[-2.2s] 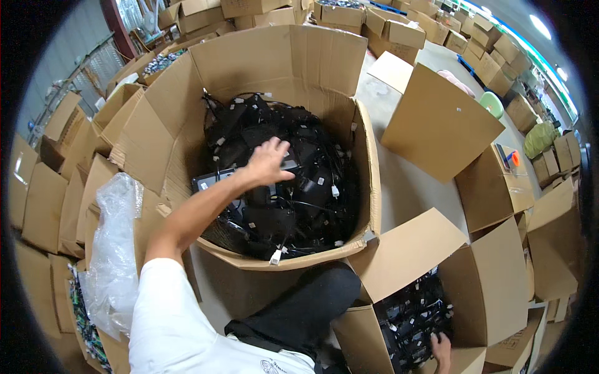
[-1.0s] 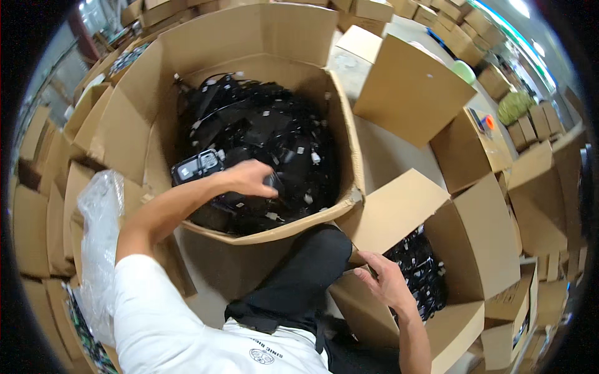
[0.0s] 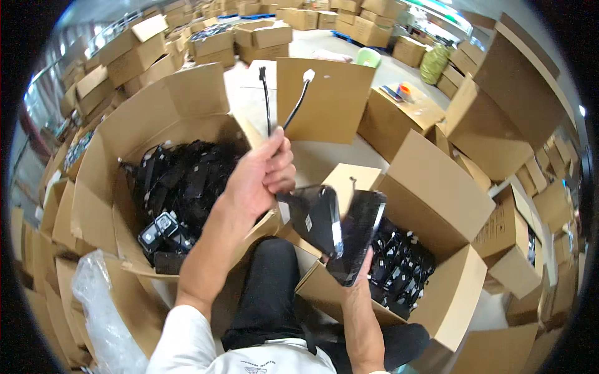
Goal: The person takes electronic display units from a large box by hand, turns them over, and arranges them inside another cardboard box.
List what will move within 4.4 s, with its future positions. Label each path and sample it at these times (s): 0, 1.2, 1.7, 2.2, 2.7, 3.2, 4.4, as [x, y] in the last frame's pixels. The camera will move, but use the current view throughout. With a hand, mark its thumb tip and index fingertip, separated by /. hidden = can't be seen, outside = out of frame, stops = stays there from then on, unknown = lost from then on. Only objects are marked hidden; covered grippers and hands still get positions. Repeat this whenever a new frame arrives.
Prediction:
black display unit with cables: [314, 217] [319, 272] [329, 276] [376, 289] [378, 226] [376, 215] [383, 220]
black display unit with cables: [358, 236] [344, 278] [343, 294] hidden hidden hidden hidden
left hand: [279, 131]/[285, 150] [320, 271]/[329, 252] [326, 298]/[324, 274] [357, 264]/[371, 258] [372, 242]/[373, 244] [369, 243]/[369, 236] [370, 248]/[373, 246]
right hand: [362, 227]/[339, 218] [334, 273]/[345, 263] [343, 292]/[356, 279] [390, 298]/[395, 270] [394, 228]/[388, 230] [369, 223]/[371, 223] [366, 221]/[363, 229]

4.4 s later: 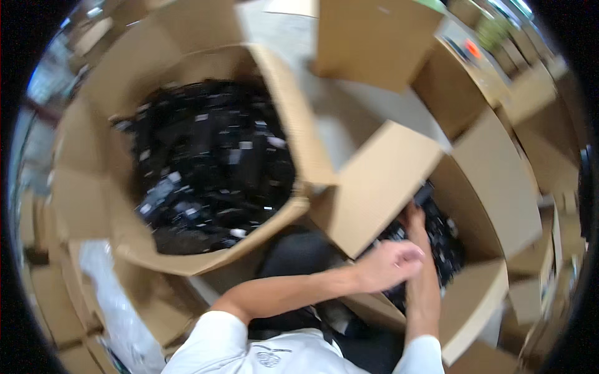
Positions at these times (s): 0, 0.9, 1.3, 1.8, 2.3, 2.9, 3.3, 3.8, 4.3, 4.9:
black display unit with cables: hidden [177, 128] [206, 221] [384, 244] [368, 333] [455, 295] [466, 243] [427, 211] [420, 201] [426, 209]
black display unit with cables: hidden hidden hidden [249, 151] [335, 229] [443, 289] [463, 236] [426, 210] [420, 201] [425, 209]
left hand: [415, 262]/[418, 256] [184, 127]/[181, 121] [206, 177]/[224, 161] [238, 139]/[238, 137] [306, 197]/[312, 191] [370, 300]/[385, 225] [408, 228]/[407, 227] [323, 165]/[328, 134] [133, 189]/[138, 181] [157, 199]/[159, 194]
right hand: [404, 192]/[398, 198] [393, 246]/[396, 233] [278, 217]/[290, 175] [430, 238]/[436, 213] [320, 298]/[393, 239] [432, 282]/[437, 253] [457, 228]/[450, 224] [424, 212]/[419, 209] [429, 209]/[420, 208] [429, 213]/[423, 217]

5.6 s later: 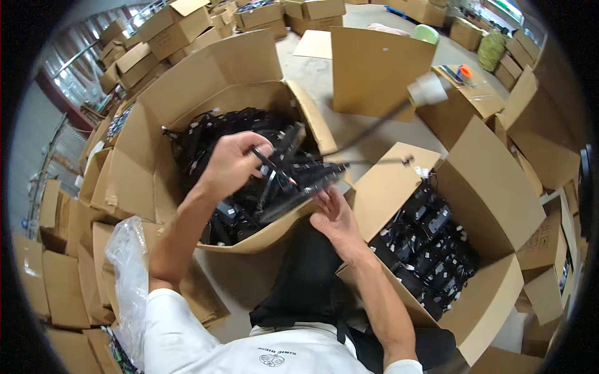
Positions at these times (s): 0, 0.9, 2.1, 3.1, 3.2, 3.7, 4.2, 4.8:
black display unit with cables: [304, 192] [434, 186] [365, 266] [413, 263] [435, 265] [466, 237] [443, 234] [451, 237]
black display unit with cables: [283, 161] [329, 229] [341, 257] [395, 251] [419, 249] hidden hidden hidden
left hand: [268, 148]/[270, 149] [314, 208]/[321, 210] [361, 224]/[370, 227] [389, 248]/[396, 235] [401, 270]/[412, 233] [467, 212]/[467, 192] [297, 179]/[301, 167] [223, 200]/[222, 188]
right hand: [311, 217]/[326, 186] [421, 178]/[443, 162] [417, 211]/[409, 214] [425, 267]/[419, 259] [442, 267]/[435, 260] [470, 238]/[464, 236] [448, 231]/[444, 239] [453, 244]/[458, 247]

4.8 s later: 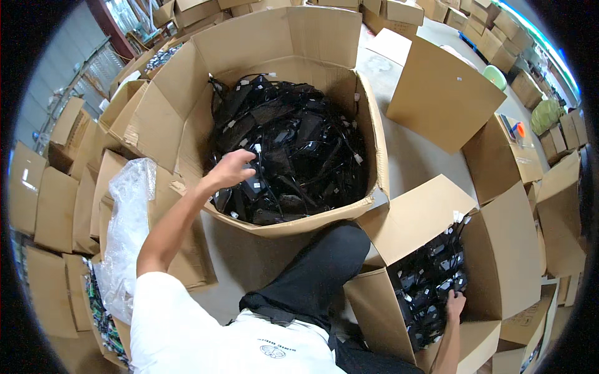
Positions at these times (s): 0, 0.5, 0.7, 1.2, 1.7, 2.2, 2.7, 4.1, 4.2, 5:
black display unit with cables: hidden [295, 193] [301, 199] [298, 200] [283, 183] [364, 224] [436, 251] [455, 301] [454, 313] [418, 318]
black display unit with cables: hidden hidden hidden hidden hidden hidden [287, 147] [423, 284] [427, 296] [429, 313]
left hand: [255, 171]/[258, 158] [280, 201]/[281, 193] [288, 204]/[286, 195] [301, 194]/[297, 191] [317, 136]/[306, 131] [431, 190]/[442, 175] [298, 141]/[284, 131] [405, 277]/[416, 263] [407, 290]/[418, 276] [404, 260]/[418, 281]
right hand: [452, 291]/[455, 295] [429, 302]/[433, 300] [423, 302]/[428, 299] [414, 306]/[421, 300] [419, 275]/[424, 266] [348, 224]/[363, 206] [433, 273]/[435, 263] [438, 326]/[437, 316] [451, 335]/[464, 322] [419, 340]/[440, 324]

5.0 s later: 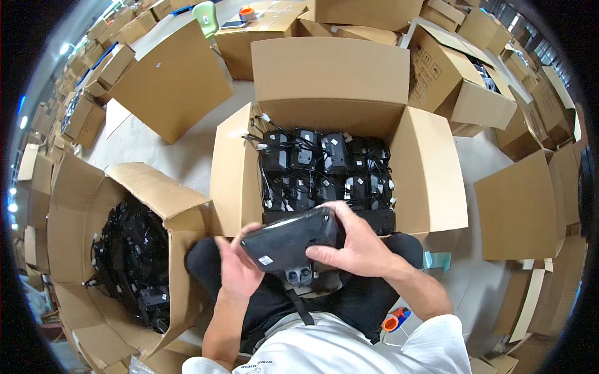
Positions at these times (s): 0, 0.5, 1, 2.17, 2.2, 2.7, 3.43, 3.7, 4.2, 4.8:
black display unit with cables: [290, 240] [370, 124] [360, 151] stops
black display unit with cables: [292, 224] [367, 127] [361, 155] hidden hidden hidden hidden hidden hidden hidden
black display unit with cables: hidden hidden hidden [154, 305] [154, 306] [170, 286] [166, 313] [132, 302] [168, 201] [237, 216]
black display unit with cables: hidden hidden hidden hidden hidden hidden [323, 220] [317, 223] [214, 224] [261, 197]
left hand: [216, 236]/[256, 220] [298, 154]/[310, 148] [256, 152]/[264, 146] [149, 290]/[147, 293] [153, 300]/[149, 306] [179, 310]/[174, 310] [156, 322]/[156, 318] [119, 306]/[112, 297] [178, 242]/[165, 221] [235, 234]/[228, 218]
right hand: [308, 253]/[318, 213] [380, 133]/[374, 134] [367, 153]/[365, 155] [379, 160]/[383, 167] [377, 161]/[381, 168] [311, 199]/[309, 192] [327, 214]/[331, 206] [317, 221]/[317, 213] [235, 242]/[233, 222] [276, 206]/[269, 183]

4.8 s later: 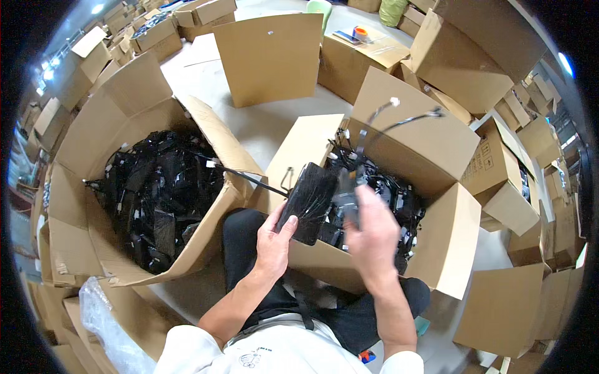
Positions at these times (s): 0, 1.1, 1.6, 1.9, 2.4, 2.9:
black display unit with cables: [307, 203] [326, 269] [332, 268] [340, 262] [371, 223] [442, 199]
black display unit with cables: [348, 198] [334, 259] [331, 259] [338, 250] [376, 190] [442, 199]
left hand: [296, 218]/[293, 200] [324, 281]/[318, 246] [297, 243]/[302, 242] [315, 261]/[312, 246] [340, 247]/[347, 229] [418, 160]/[416, 160]
right hand: [355, 212]/[362, 191] [361, 237]/[356, 236] [372, 234]/[359, 231] [368, 232]/[369, 226] [360, 265]/[370, 239] [436, 204]/[436, 209]

